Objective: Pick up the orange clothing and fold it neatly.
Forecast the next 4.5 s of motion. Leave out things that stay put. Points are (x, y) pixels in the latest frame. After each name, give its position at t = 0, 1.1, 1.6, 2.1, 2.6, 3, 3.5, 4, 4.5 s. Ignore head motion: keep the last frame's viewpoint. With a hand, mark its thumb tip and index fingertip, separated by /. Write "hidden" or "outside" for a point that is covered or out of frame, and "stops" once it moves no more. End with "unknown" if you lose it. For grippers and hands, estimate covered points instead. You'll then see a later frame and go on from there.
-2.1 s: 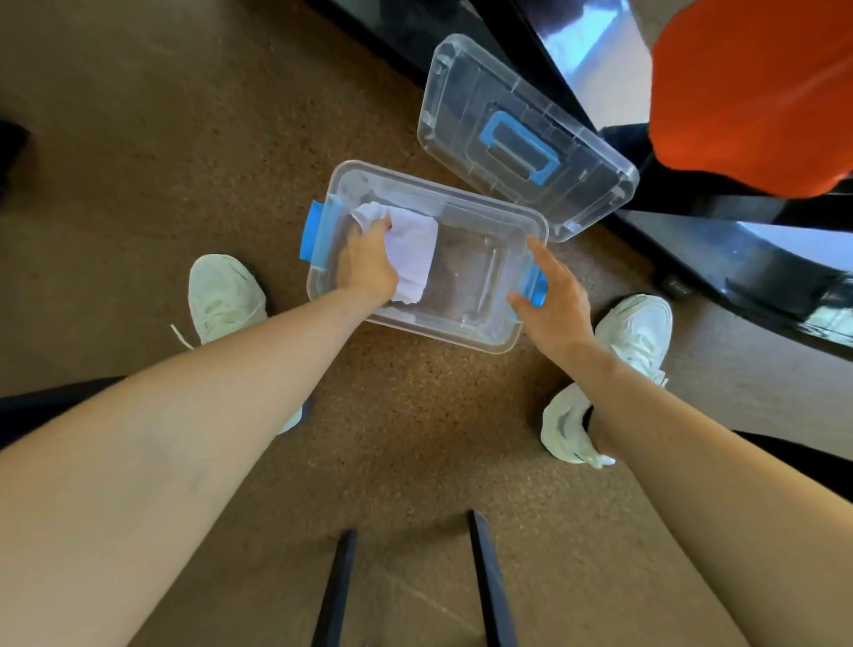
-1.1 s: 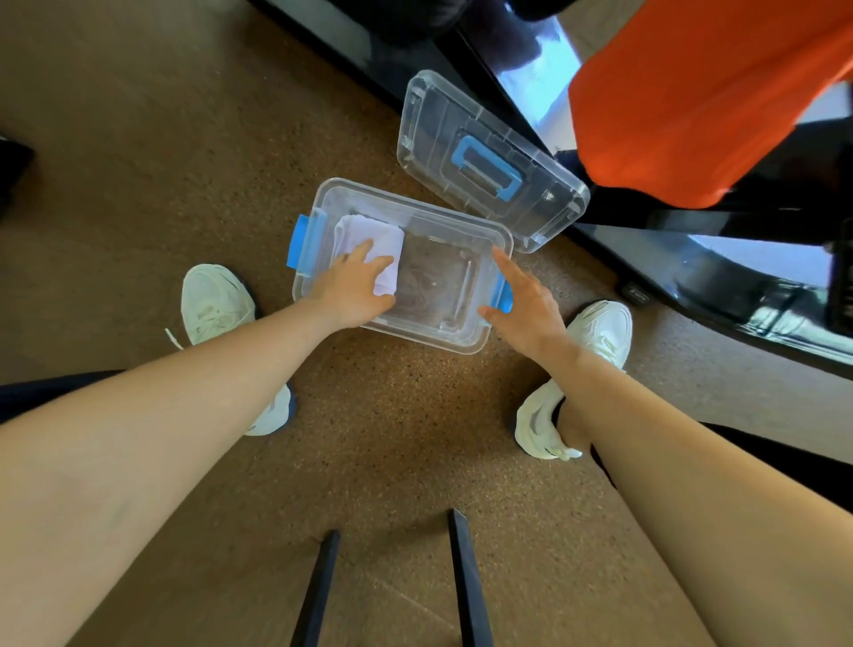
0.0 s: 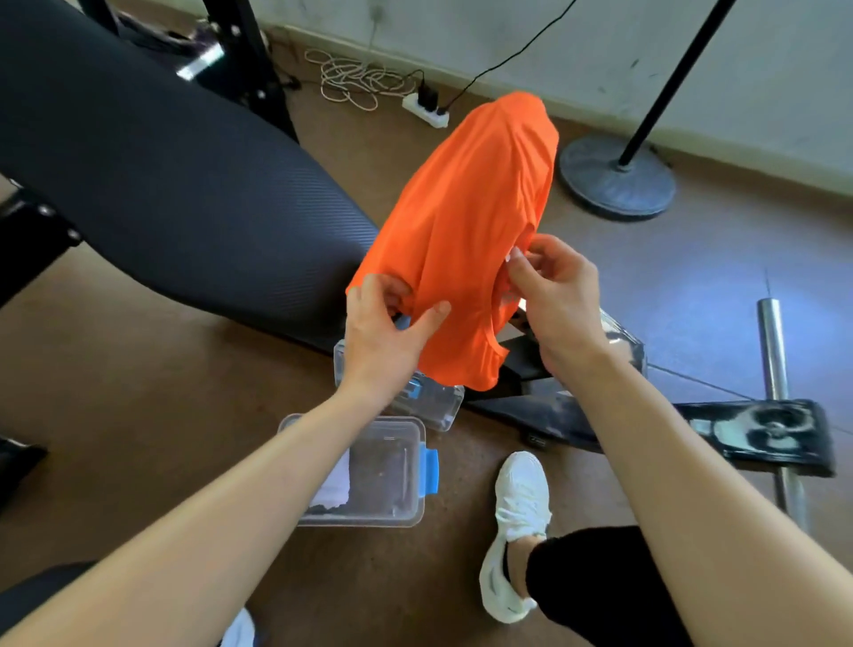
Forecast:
orange sleeveless shirt: (460, 240) (410, 428) (310, 646) (315, 612) (385, 600) (409, 536) (391, 572) (383, 571) (379, 580)
left hand: (445, 309)/(408, 297) outside outside outside/(92, 576) outside outside outside outside outside
right hand: (510, 249)/(507, 252) outside outside outside outside/(298, 623) (498, 607)/(480, 502) (638, 543)/(626, 536) (605, 575)/(563, 482) outside/(530, 578)

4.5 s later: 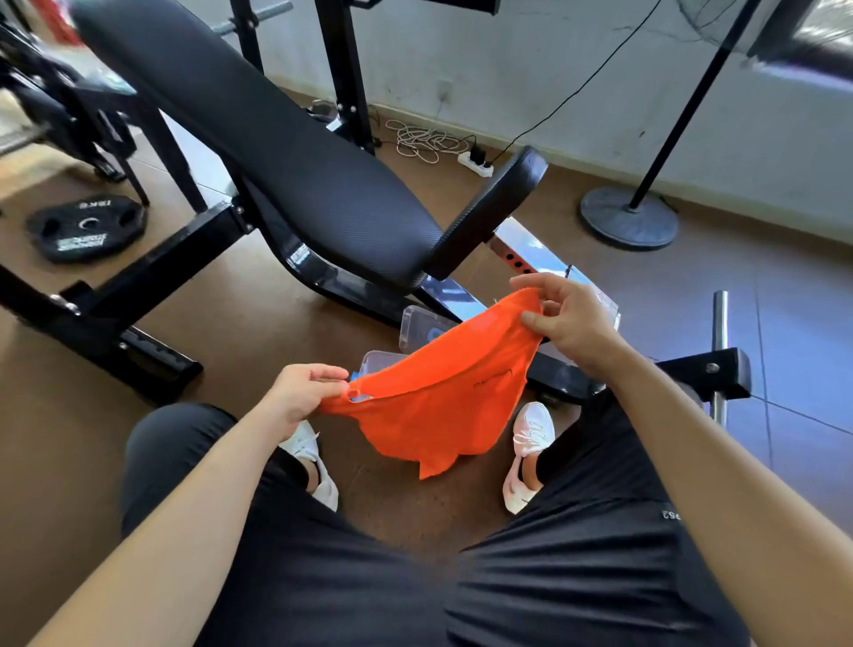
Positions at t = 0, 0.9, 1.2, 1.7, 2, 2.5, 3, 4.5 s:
orange sleeveless shirt: (440, 394) (432, 400) (429, 370) (406, 370) (408, 393) (426, 404) (429, 423) (429, 400)
left hand: (346, 393)/(346, 380) (336, 350)/(334, 342) (327, 299)/(321, 317) (315, 268)/(309, 285) (323, 316)/(321, 331) (402, 353)/(400, 365) (414, 348)/(444, 362) (392, 332)/(400, 338)
right hand: (524, 316)/(512, 286) (533, 348)/(535, 349) (551, 295)/(543, 312) (528, 274)/(524, 278) (516, 308)/(514, 313) (461, 340)/(461, 348) (440, 362)/(436, 355) (470, 375)/(461, 362)

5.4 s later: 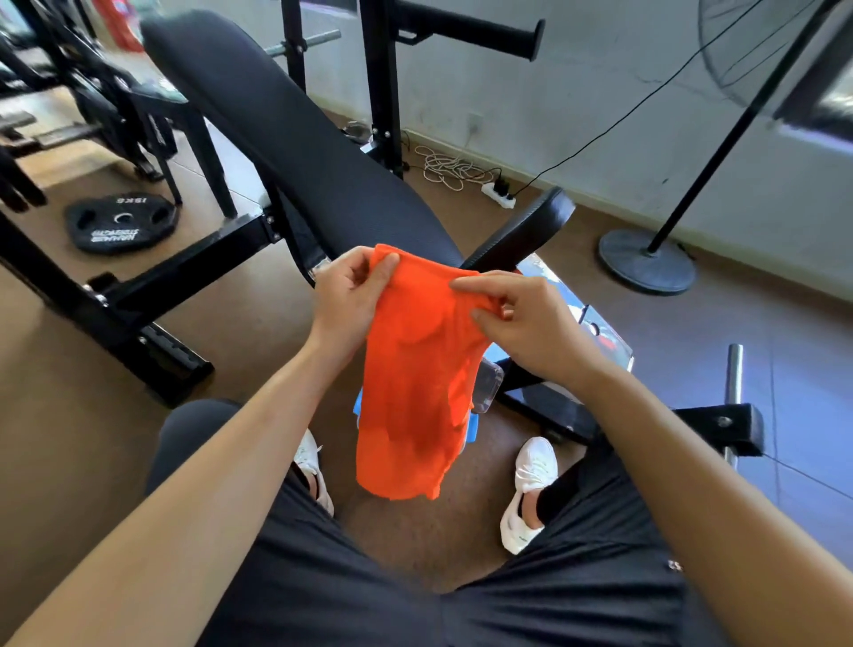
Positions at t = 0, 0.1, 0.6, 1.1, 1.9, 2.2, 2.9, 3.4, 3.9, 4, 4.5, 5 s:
orange sleeveless shirt: (416, 374) (419, 365) (453, 346) (465, 352) (500, 337) (481, 362) (415, 411) (414, 391) (390, 374) (392, 376) (366, 357) (405, 387)
left hand: (393, 257)/(392, 276) (387, 258)/(391, 263) (466, 393)/(449, 381) (411, 377)/(407, 371) (459, 363)/(452, 370) (428, 358)/(424, 368) (419, 341)/(423, 354) (399, 331)/(412, 328) (366, 312)/(378, 304) (360, 314)/(369, 304) (340, 297)/(349, 286) (326, 329)/(333, 326)
right hand: (483, 313)/(452, 285) (479, 306)/(452, 273) (488, 261)/(495, 213) (523, 250)/(534, 224) (570, 246)/(568, 205) (592, 265)/(569, 233) (509, 356)/(518, 332) (461, 415)/(460, 424) (437, 388)/(434, 389) (451, 380)/(448, 381) (406, 359)/(409, 378) (475, 341)/(471, 339)

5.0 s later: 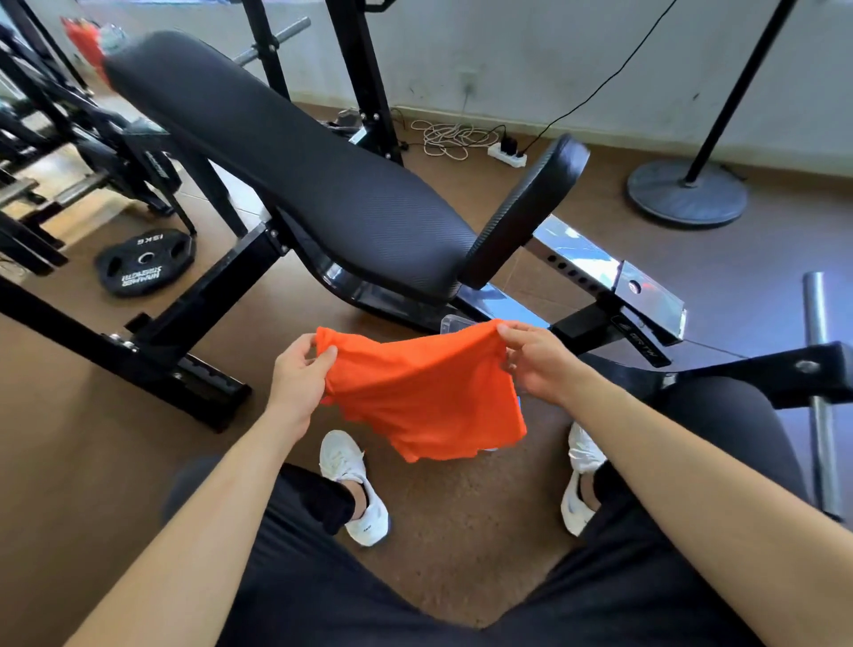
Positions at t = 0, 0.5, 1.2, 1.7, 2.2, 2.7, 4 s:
orange sleeveless shirt: (426, 394) (444, 406) (468, 409) (473, 402) (480, 412) (476, 429) (478, 408)
left hand: (333, 346)/(339, 343) (369, 343)/(376, 338) (410, 415)/(405, 389) (405, 371)/(404, 369) (443, 409)/(460, 395) (464, 412)/(465, 392) (450, 374)/(437, 349)
right hand: (496, 330)/(491, 329) (501, 382)/(498, 372) (535, 372)/(522, 345) (539, 355)/(543, 358) (550, 333)/(543, 341) (515, 380)/(489, 355) (479, 385)/(482, 374)

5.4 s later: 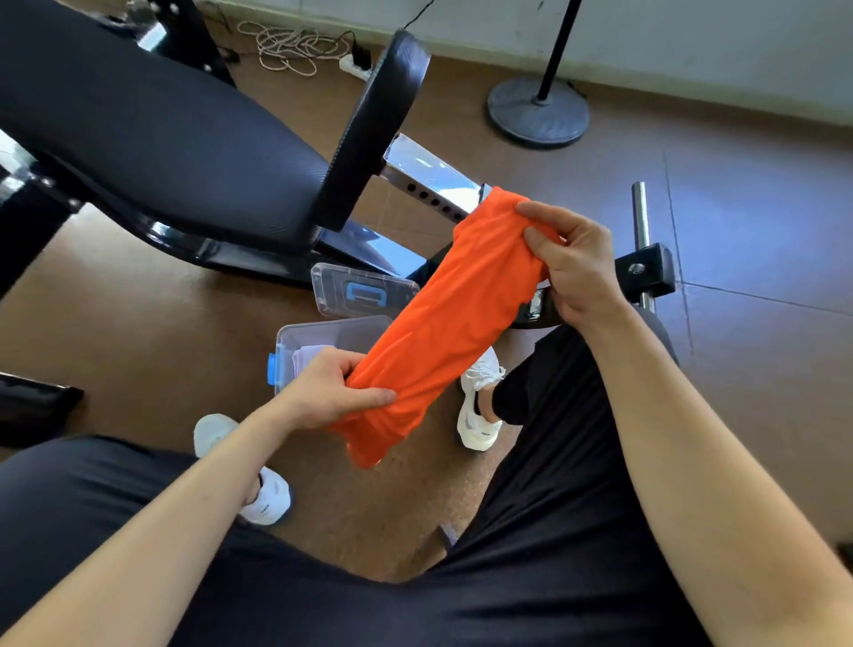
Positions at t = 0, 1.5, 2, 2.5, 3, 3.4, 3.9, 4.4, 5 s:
orange sleeveless shirt: (443, 323) (302, 360) (318, 360) (321, 388) (318, 381) (344, 346) (355, 322) (348, 364) (322, 326)
left hand: (396, 395)/(386, 386) (307, 352)/(309, 344) (312, 374)/(315, 362) (298, 360)/(292, 342) (293, 345)/(286, 335) (321, 350)/(317, 338) (363, 360)/(363, 330) (343, 358)/(335, 313) (336, 337)/(295, 309)
right hand: (525, 232)/(521, 211) (316, 424)/(293, 405) (358, 363)/(338, 253) (347, 372)/(324, 335) (361, 390)/(325, 358) (365, 344)/(340, 313) (351, 313)/(357, 300) (367, 338)/(357, 314) (326, 357)/(325, 302)

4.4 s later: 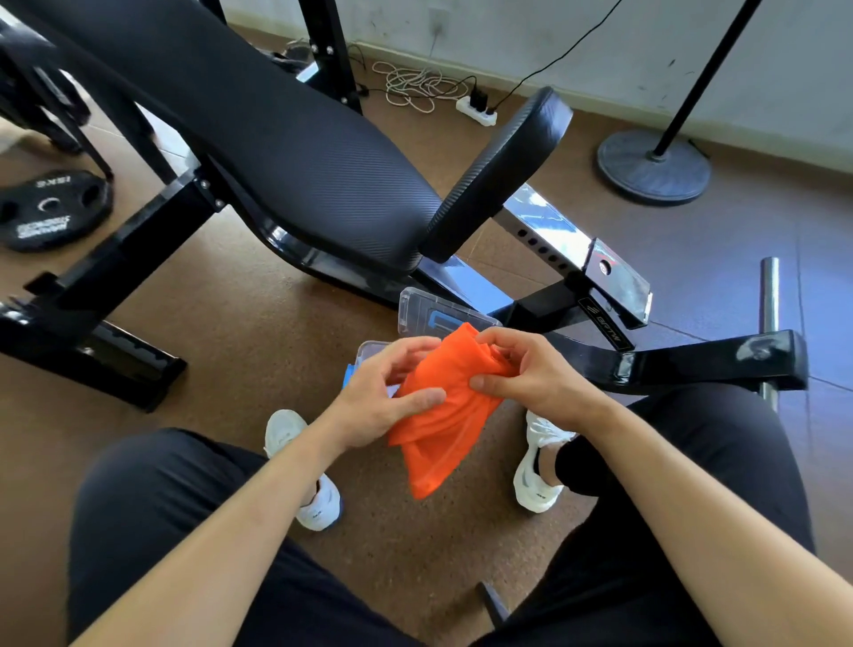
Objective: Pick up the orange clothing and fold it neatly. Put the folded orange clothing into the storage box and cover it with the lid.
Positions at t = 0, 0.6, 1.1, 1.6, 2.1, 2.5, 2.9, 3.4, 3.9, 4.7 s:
orange sleeveless shirt: (446, 404) (427, 361) (439, 364) (429, 367) (422, 381) stops
clear lid with blue handle: (446, 317) (446, 317) (446, 317) (446, 317) (446, 317) (446, 317) (446, 317) (444, 323) (420, 342) (413, 383)
left hand: (443, 398)/(440, 350) (436, 373)/(401, 338) (444, 395)/(430, 349) (427, 377)/(419, 359) (415, 391)/(414, 374) (418, 405)/(419, 387) (433, 412)/(429, 394) (414, 391)/(416, 380) (373, 354)/(365, 344) (356, 398)/(349, 381)
right hand: (470, 382)/(464, 357) (428, 394)/(436, 339) (429, 375)/(448, 335) (436, 368)/(444, 340) (428, 395)/(438, 373) (436, 398)/(442, 381) (463, 350)/(455, 337) (474, 330)/(476, 322) (463, 368)/(457, 356) (441, 436)/(429, 410)

